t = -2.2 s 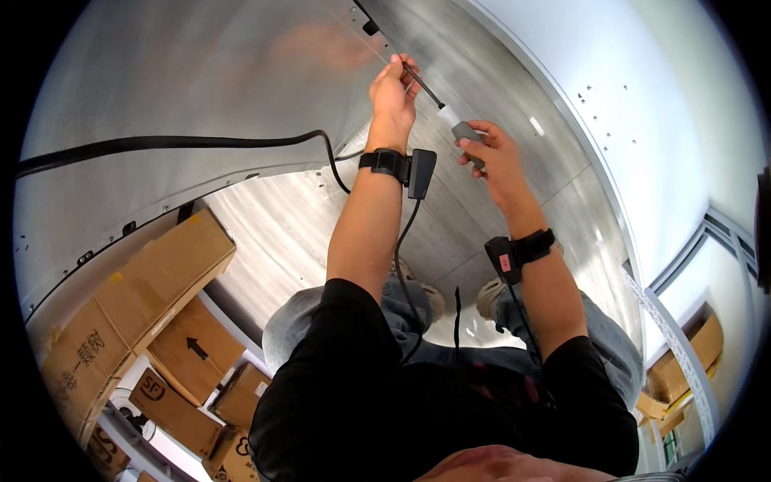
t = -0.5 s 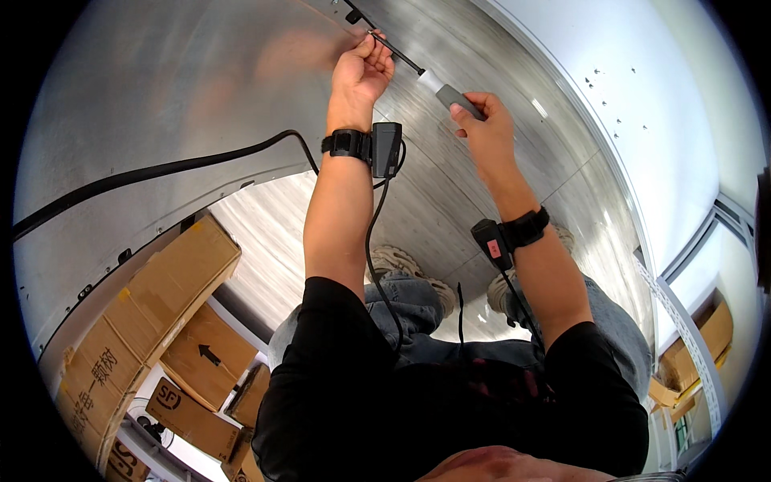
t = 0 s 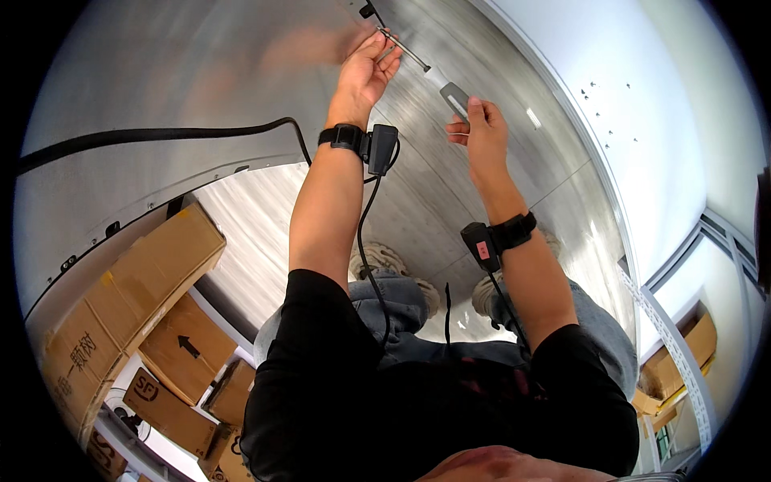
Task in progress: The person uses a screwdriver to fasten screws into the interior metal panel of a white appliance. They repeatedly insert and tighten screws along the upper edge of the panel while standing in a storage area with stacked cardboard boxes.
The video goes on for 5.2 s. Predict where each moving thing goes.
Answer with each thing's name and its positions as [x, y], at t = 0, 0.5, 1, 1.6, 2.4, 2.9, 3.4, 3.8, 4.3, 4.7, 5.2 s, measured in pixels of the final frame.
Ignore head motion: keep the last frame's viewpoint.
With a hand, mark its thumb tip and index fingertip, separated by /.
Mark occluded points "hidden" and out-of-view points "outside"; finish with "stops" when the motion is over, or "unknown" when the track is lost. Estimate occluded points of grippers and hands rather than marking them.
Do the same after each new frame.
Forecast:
right hand: [459, 104]/[466, 103] [473, 95]/[471, 101] [468, 98]/[470, 103] [464, 98]/[466, 102] [460, 103]/[467, 103] [455, 96]/[466, 99] [456, 91]/[456, 104] [463, 89]/[455, 104] [456, 94]/[446, 112] [454, 95]/[453, 105] [473, 90]/[449, 111]

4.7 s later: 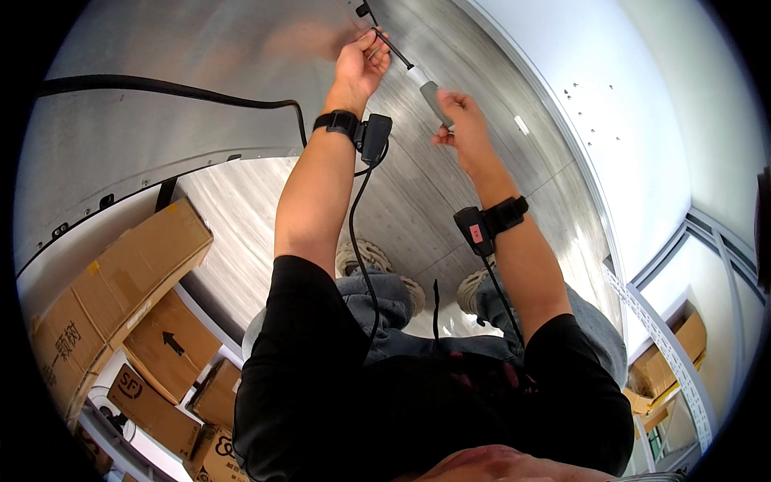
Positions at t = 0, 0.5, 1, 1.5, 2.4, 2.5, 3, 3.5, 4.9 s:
gray-handled screwdriver: [420, 78] [421, 73] [448, 72] [592, 77] [626, 161] [624, 158] [552, 101] [450, 95] [321, 190]
small metal screw: hidden hidden hidden hidden [561, 78] [562, 71] [458, 62] [349, 115] [278, 140]
left hand: [369, 33]/[379, 30] [369, 34]/[378, 31] [369, 38]/[378, 33] [487, 58]/[489, 54] [560, 78]/[555, 75] [564, 71]/[561, 72] [449, 57]/[459, 60] [338, 120]/[347, 115] [273, 143]/[281, 136]
right hand: [441, 93]/[440, 104] [460, 89]/[436, 109] [484, 91]/[461, 109] [633, 90]/[625, 113] [646, 183]/[639, 186] [646, 180]/[638, 183] [589, 118]/[584, 119] [496, 94]/[499, 83] [330, 209]/[340, 202]

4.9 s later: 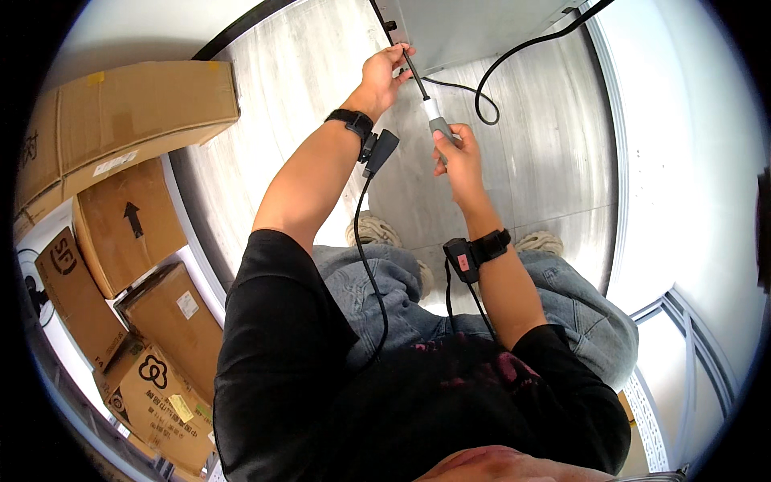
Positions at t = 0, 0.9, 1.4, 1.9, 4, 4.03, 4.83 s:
gray-handled screwdriver: [432, 111] [453, 139] [468, 144] [469, 138] [425, 107] stops
black power cord with plug: [512, 51] [507, 54] [503, 59] [494, 53] [531, 57] stops
small metal screw: [402, 47] [425, 77] [445, 82] [446, 73] [397, 43] stops
left hand: [396, 46]/[407, 46] [398, 85]/[392, 75] [404, 82]/[398, 75] [390, 84]/[389, 75] [395, 44]/[412, 43] [395, 44]/[412, 43] [395, 53]/[412, 53]
right hand: [435, 132]/[440, 132] [459, 159]/[462, 156] [472, 165]/[474, 161] [473, 160]/[475, 156] [428, 130]/[436, 127] [428, 130]/[435, 127] [434, 119]/[437, 123]

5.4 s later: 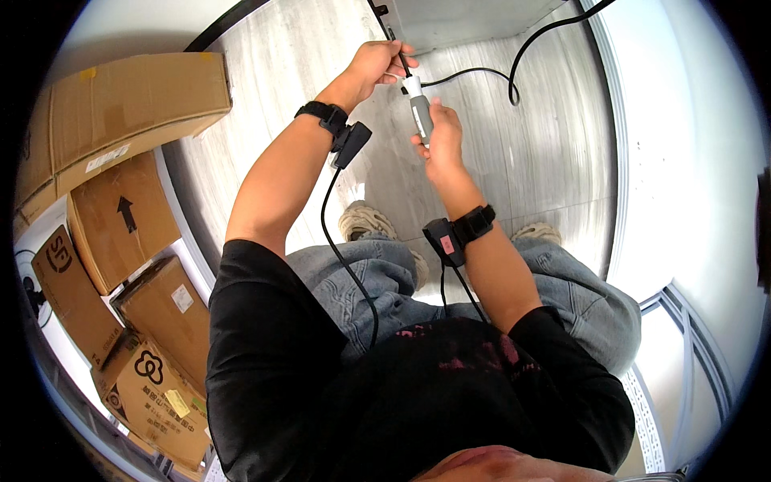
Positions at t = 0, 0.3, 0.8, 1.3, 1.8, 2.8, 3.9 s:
left hand: [398, 45]/[409, 52] [401, 44]/[409, 57] [400, 44]/[410, 54] [399, 40]/[409, 50] [397, 41]/[404, 47] [393, 36]/[401, 39] [393, 35]/[400, 39]

